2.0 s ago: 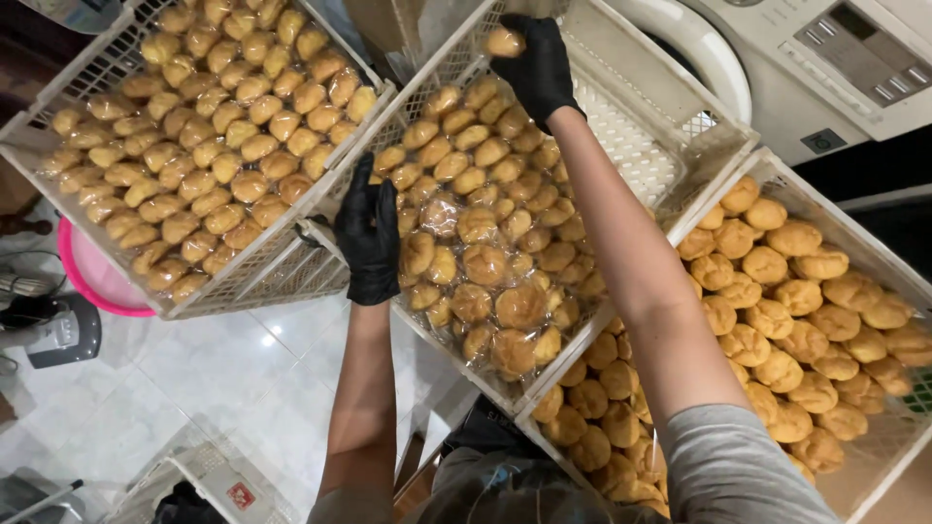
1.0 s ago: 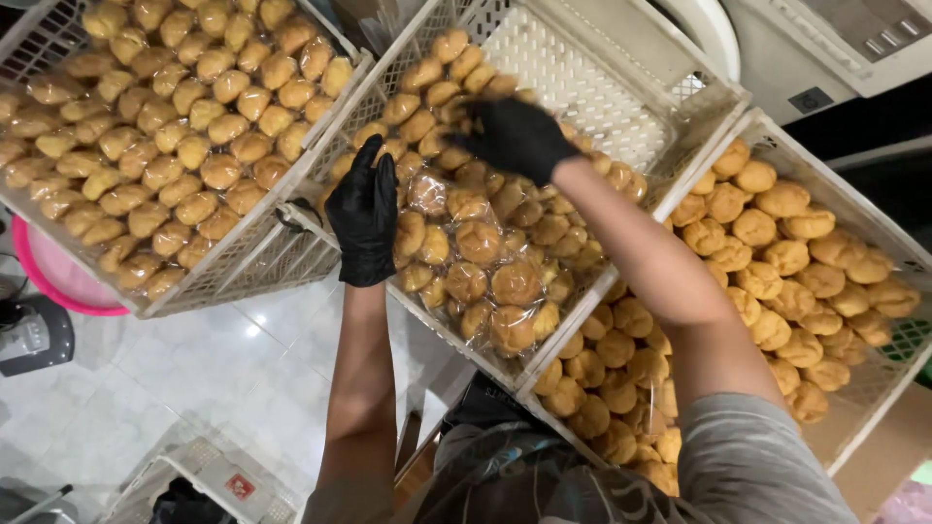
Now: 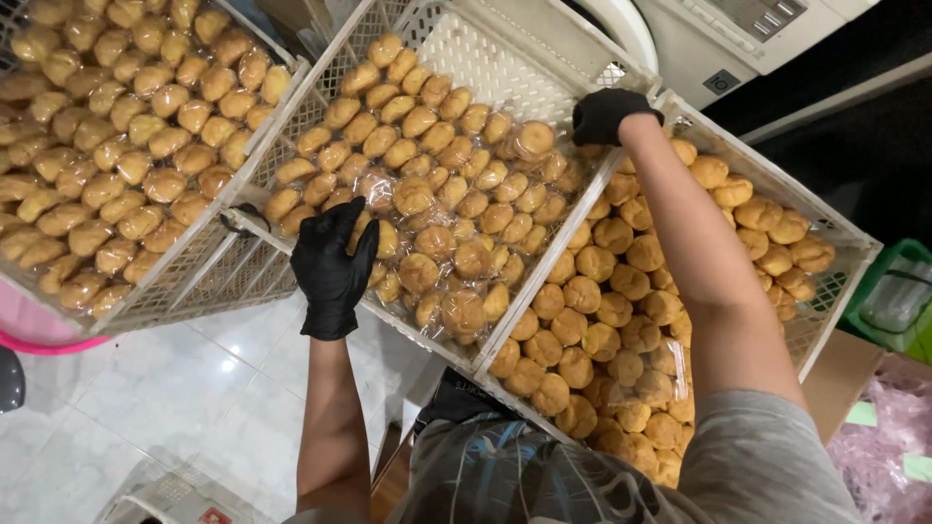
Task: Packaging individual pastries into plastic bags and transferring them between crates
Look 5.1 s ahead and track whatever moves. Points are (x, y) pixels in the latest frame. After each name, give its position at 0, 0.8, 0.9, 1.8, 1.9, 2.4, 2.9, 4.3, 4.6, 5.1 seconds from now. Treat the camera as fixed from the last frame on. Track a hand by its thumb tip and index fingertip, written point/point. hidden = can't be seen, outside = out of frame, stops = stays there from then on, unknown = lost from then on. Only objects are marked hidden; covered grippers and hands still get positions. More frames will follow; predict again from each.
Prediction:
wrapped golden pastry: (534, 140) (542, 141) (545, 135) (564, 126) (564, 127) (598, 144) (579, 137) stops
wrapped golden pastry: (412, 196) (412, 196) (412, 196) (412, 196) (412, 196) (412, 196) (412, 196) (418, 188) (479, 124) (572, 66)
wrapped golden pastry: (376, 189) (376, 189) (376, 189) (376, 189) (376, 189) (376, 189) (376, 189) (376, 189) (376, 189) (411, 163)
left hand: (371, 220)/(359, 199) (371, 220)/(363, 203) (370, 220)/(363, 204) (367, 218)/(364, 208) (366, 218)/(364, 208) (363, 219)/(363, 209) (371, 220)/(368, 209) (392, 252)/(374, 204) (383, 251)/(370, 206) (415, 176)/(404, 127)
right hand: (570, 141)/(577, 125) (526, 145)/(542, 126) (529, 129)/(542, 106) (568, 147)/(552, 114) (570, 150)/(552, 114) (567, 141)/(565, 125) (595, 164)/(566, 114) (413, 210)/(418, 167) (510, 105)/(498, 95) (577, 72)/(564, 47)

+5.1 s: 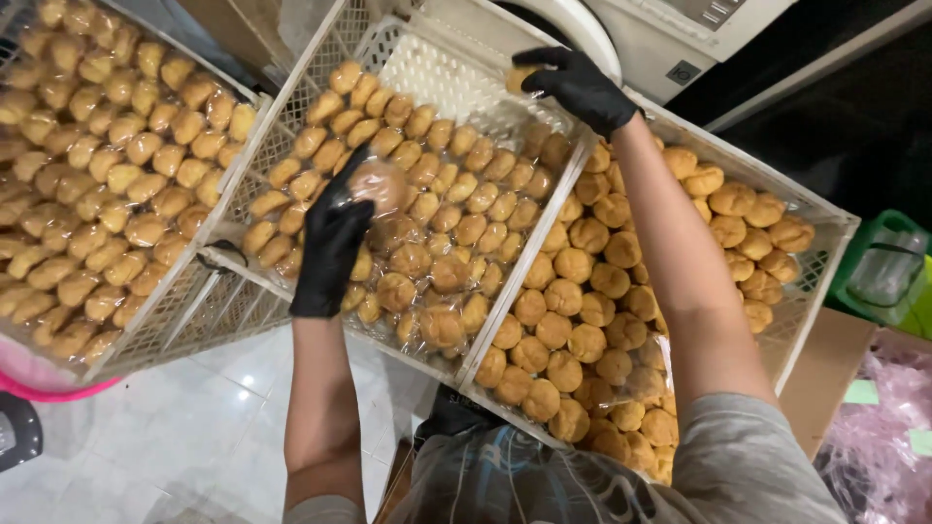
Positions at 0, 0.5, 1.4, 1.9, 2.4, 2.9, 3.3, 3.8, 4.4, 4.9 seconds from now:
wrapped golden pastry: (523, 79) (520, 130) stops
wrapped golden pastry: (379, 186) (473, 117) (509, 100) (501, 112) (491, 128) stops
wrapped golden pastry: (411, 259) (411, 259) (411, 259) (411, 259) (411, 259) (403, 239) (429, 214) (486, 86) hidden hidden
wrapped golden pastry: hidden hidden hidden hidden (357, 262) (346, 244) (352, 236) (408, 123) (442, 114) (462, 109)
left hand: (371, 203)/(357, 157) (472, 116)/(462, 82) (481, 145)/(478, 139) (443, 227)/(398, 135) (373, 263)/(345, 237) (345, 269)/(318, 231) (349, 242)/(331, 204) (416, 144)/(386, 75) (468, 90)/(459, 76) (447, 104)/(445, 55)
right hand: (527, 84)/(513, 61) (512, 118)/(514, 112) (499, 104)/(511, 86) (469, 155)/(465, 132) (409, 251)/(401, 221) (407, 267)/(394, 223) (424, 243)/(404, 171) (472, 74)/(491, 56) (472, 96)/(487, 100) (482, 94)/(488, 102)

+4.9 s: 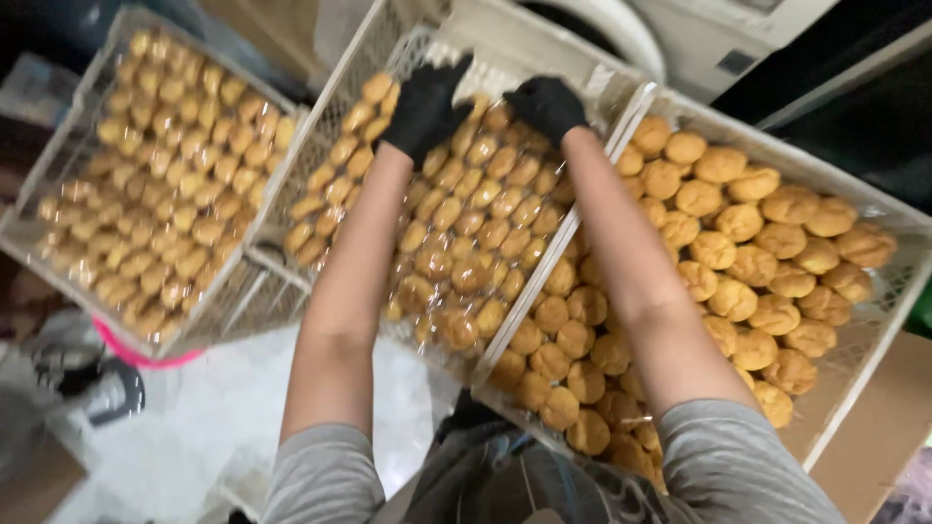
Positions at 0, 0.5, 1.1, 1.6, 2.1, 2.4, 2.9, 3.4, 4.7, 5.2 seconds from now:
wrapped golden pastry: (470, 275) (467, 284) (477, 119) (451, 99) (447, 99) (443, 99) (436, 99) hidden hidden hidden
wrapped golden pastry: hidden (361, 231) (319, 224) (375, 83) (461, 82) (450, 84) (419, 89) hidden hidden hidden
wrapped golden pastry: (415, 294) (415, 294) (415, 294) (415, 294) (415, 294) (415, 294) (430, 260) (430, 92) hidden hidden
wrapped golden pastry: hidden hidden hidden hidden hidden hidden (401, 297) (398, 301) (342, 132) (407, 58)
left hand: (469, 107)/(467, 59) (367, 237)/(346, 198) (321, 232)/(307, 208) (384, 106)/(366, 64) (454, 88)/(452, 76) (438, 116)/(436, 53) (397, 291)/(374, 239) (414, 317)/(399, 271) (350, 158)/(308, 134) (323, 178)/(294, 152)
right hand: (508, 96)/(516, 103) (483, 304)/(461, 265) (464, 114)/(463, 96) (435, 86)/(448, 74) (454, 90)/(465, 72) (458, 69)/(465, 49) (429, 277)/(421, 238) (430, 121)/(410, 78) (351, 149)/(345, 118) (390, 43)/(420, 41)

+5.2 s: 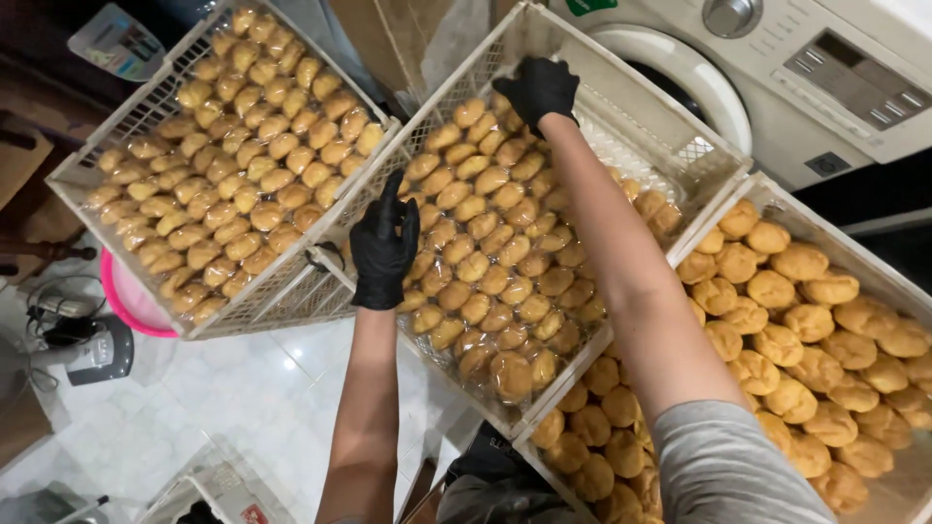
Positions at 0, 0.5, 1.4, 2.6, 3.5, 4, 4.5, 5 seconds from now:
wrapped golden pastry: hidden (469, 362) hidden hidden (492, 89) stops
wrapped golden pastry: (543, 368) (543, 368) (543, 368) (543, 368) (698, 156) (690, 175) (682, 193) (682, 193)
left hand: (413, 203)/(396, 175) (410, 205)/(407, 192) (400, 204)/(398, 189) (404, 209)/(406, 202) (405, 210)/(405, 198) (405, 208)/(405, 198) (409, 213)/(408, 204) (404, 217)/(408, 210)
right hand: (492, 82)/(519, 85) (468, 204)/(461, 196) unknown

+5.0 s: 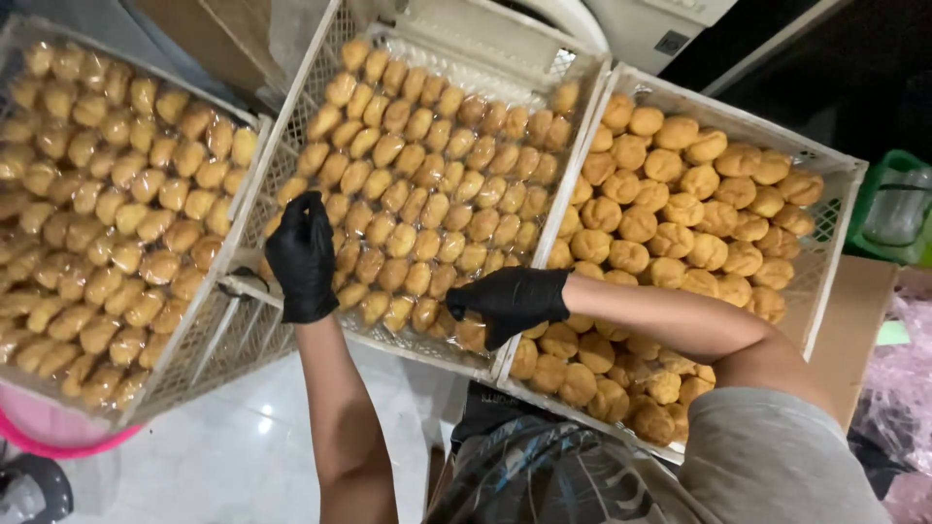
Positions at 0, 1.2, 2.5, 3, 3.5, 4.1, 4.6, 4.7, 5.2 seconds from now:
wrapped golden pastry: (472, 330) (564, 73) (532, 111) hidden hidden hidden (572, 109) stops
left hand: (313, 206)/(314, 199) (315, 208)/(310, 199) (309, 203)/(309, 200) (308, 203)/(308, 202) (306, 205)/(302, 201) (317, 199)/(311, 197) (361, 221)/(340, 206) (410, 234)/(396, 216) (681, 346)/(666, 306)
right hand: (486, 355)/(447, 308) (588, 65)/(557, 63) (531, 92)/(542, 79) (491, 131)/(483, 75) (494, 123)/(475, 69) (516, 95)/(517, 95) (758, 251)/(865, 213) (842, 333)/outside (722, 386)/(727, 378)

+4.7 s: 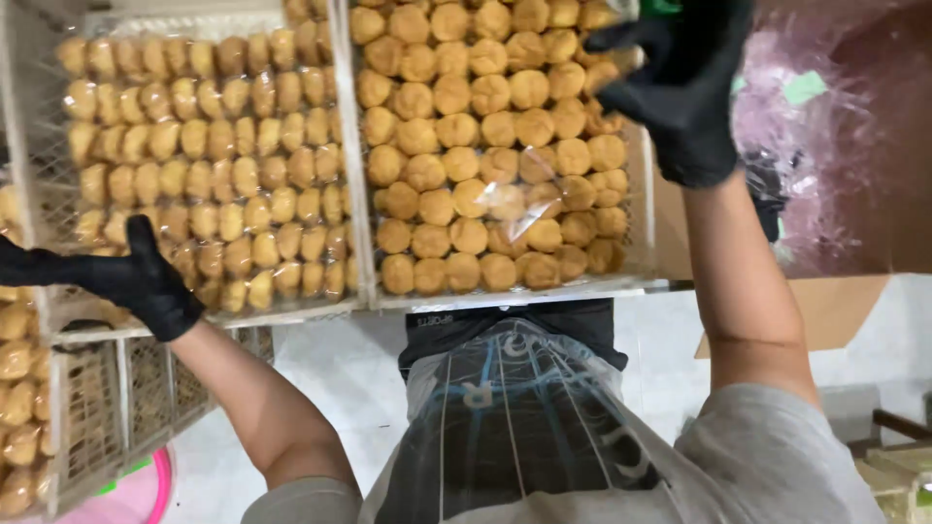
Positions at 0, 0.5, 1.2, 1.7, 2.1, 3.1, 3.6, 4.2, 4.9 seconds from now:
pastry in clear flap bag: (527, 201) (532, 187) (526, 195) (549, 185) (573, 186) (576, 192) (568, 217) (560, 239) (545, 214)
left hand: (208, 210)/(185, 200) (527, 182)/(496, 152) (500, 192)/(492, 175) (548, 184)/(535, 181) (567, 193)/(561, 177) (580, 219)/(567, 174) (583, 231)/(580, 194) (580, 233)/(573, 180) (557, 207)/(553, 160)
right hand: (585, 83)/outside (581, 199)/(585, 191) (560, 247)/(557, 215) (595, 180)/(616, 154) (588, 180)/(592, 167) (592, 209)/(600, 185) (593, 222)/(586, 209) (572, 203)/(578, 185) (880, 89)/(878, 98)

